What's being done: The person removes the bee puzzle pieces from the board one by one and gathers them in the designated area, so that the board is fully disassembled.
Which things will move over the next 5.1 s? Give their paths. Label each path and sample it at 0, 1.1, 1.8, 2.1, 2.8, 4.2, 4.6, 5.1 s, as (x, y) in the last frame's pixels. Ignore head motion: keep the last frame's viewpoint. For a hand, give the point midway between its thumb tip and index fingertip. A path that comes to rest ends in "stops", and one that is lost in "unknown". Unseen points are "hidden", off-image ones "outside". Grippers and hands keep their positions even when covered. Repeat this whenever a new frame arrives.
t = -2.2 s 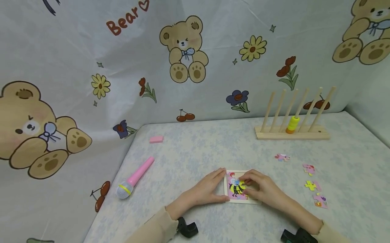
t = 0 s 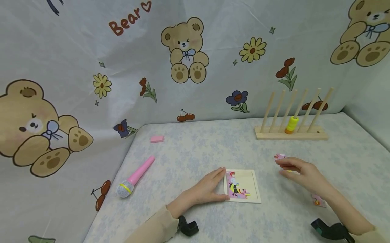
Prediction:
right hand: (281, 168) (243, 193) stops

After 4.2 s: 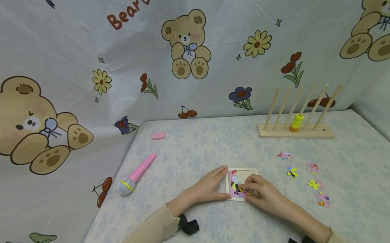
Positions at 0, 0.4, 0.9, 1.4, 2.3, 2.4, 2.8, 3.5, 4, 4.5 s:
pink puzzle piece with bee legs: (243, 192) (242, 193) (242, 193) (244, 191) (243, 193) (243, 192) (244, 193) (293, 190) (296, 193) hidden
right hand: (245, 195) (245, 195) (245, 195) (248, 192) (246, 195) (246, 195) (247, 194) (295, 191) (299, 193) (253, 175)

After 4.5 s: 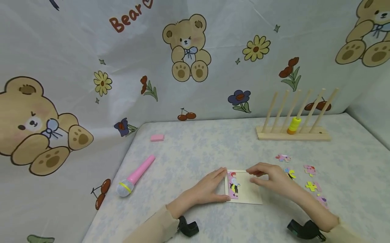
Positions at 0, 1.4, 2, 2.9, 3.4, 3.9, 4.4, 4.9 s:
pink corner puzzle piece with red flower: (232, 175) (231, 176) (231, 176) (232, 176) (232, 176) (234, 175) (254, 154) (262, 156)
right hand: (252, 177) (235, 181) (234, 178) (235, 178) (235, 179) (237, 175) (256, 154) (265, 155)

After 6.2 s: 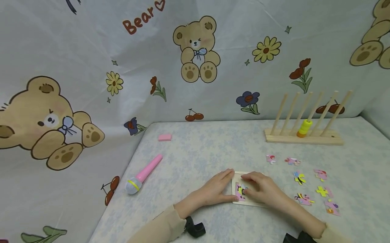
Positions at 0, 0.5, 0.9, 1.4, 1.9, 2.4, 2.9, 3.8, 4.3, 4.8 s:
pink puzzle piece with pale wing and black stripe: (240, 186) (240, 187) (240, 186) (241, 187) (241, 187) (244, 184) (245, 184) (245, 184) (246, 183) (270, 168)
right hand: (244, 184) (244, 187) (244, 187) (245, 186) (246, 186) (251, 182) (250, 183) (248, 183) (250, 182) (273, 170)

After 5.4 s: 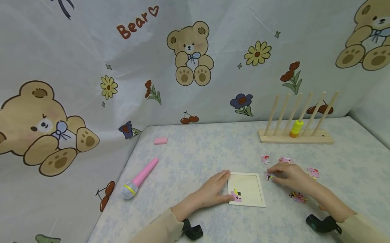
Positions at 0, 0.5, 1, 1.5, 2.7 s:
right hand: (273, 177) (253, 179) (241, 193) (239, 195) (240, 196)

